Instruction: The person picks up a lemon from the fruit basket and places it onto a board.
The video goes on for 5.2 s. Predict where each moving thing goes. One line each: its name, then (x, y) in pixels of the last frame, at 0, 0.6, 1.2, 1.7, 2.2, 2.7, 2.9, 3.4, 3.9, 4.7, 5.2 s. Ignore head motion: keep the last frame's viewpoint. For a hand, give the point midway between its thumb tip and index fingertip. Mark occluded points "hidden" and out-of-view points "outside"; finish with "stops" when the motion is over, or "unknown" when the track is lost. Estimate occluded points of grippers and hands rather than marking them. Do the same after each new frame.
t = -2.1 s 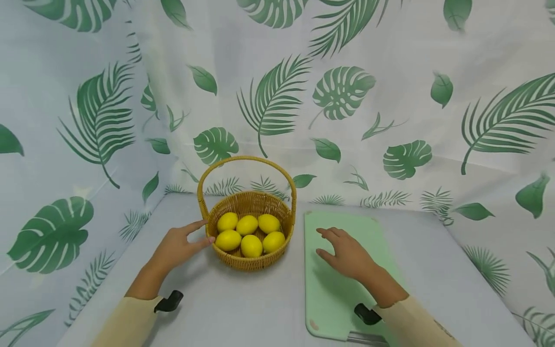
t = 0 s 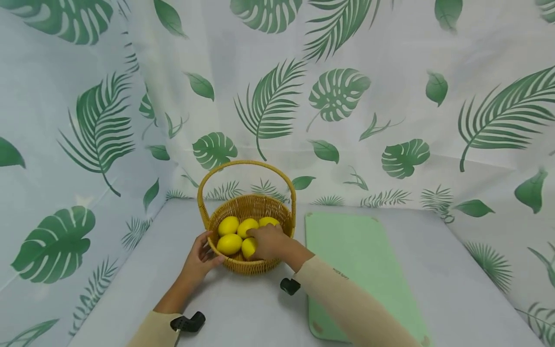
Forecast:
yellow lemon: (251, 248) (251, 243) (262, 239) (275, 232) (291, 239) (306, 245) (312, 247) (321, 239) (323, 231) (325, 223) (325, 224)
right hand: (257, 245) (258, 241) (270, 237) (285, 229) (301, 239) (317, 245) (321, 247) (329, 239) (332, 231) (334, 222) (333, 224)

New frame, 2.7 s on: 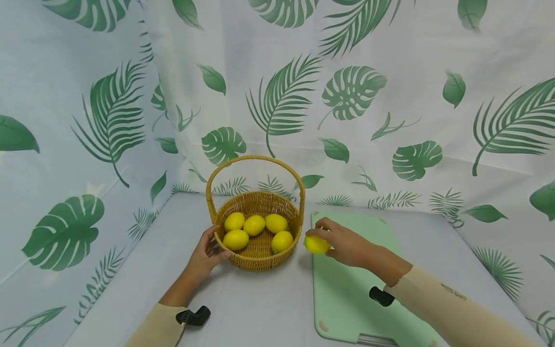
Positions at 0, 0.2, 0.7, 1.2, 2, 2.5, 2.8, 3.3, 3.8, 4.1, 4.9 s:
yellow lemon: (317, 244) (322, 246) (330, 239) (332, 231) (334, 223) stops
right hand: (325, 245) (329, 246) (337, 239) (339, 231) (341, 222) (341, 224) (341, 223) (341, 223) (340, 222) (341, 223) (328, 230)

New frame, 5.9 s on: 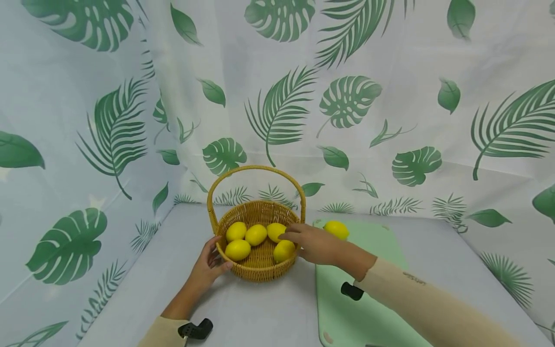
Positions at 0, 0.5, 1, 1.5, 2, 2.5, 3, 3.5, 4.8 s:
yellow lemon: (284, 252) (284, 252) (280, 252) (277, 254) (272, 254) (270, 251) (273, 246) (276, 244) (302, 239)
right hand: (296, 246) (286, 246) (282, 250) (278, 254) (279, 251) (277, 251) (278, 246) (282, 244) (308, 241)

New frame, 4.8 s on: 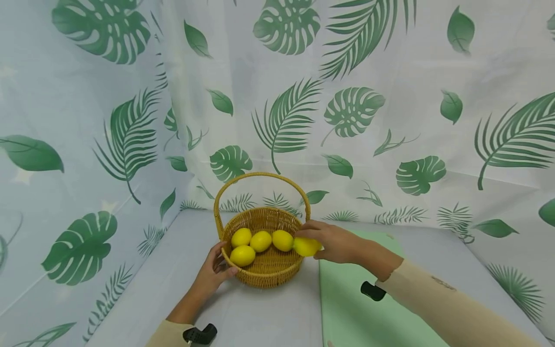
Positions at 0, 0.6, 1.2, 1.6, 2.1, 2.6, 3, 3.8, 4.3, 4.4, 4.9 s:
yellow lemon: (306, 245) (319, 246) (331, 243) (338, 243) (348, 241) (356, 242) (363, 244) (374, 246) stops
right hand: (312, 247) (326, 248) (337, 245) (344, 246) (353, 243) (362, 243) (369, 244) (381, 246) stops

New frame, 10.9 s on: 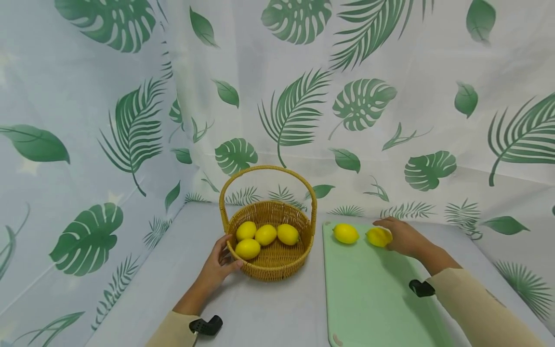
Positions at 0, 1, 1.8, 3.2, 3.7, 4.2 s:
right hand: (387, 236) (385, 234) (373, 236) (335, 245) (318, 244) (305, 242)

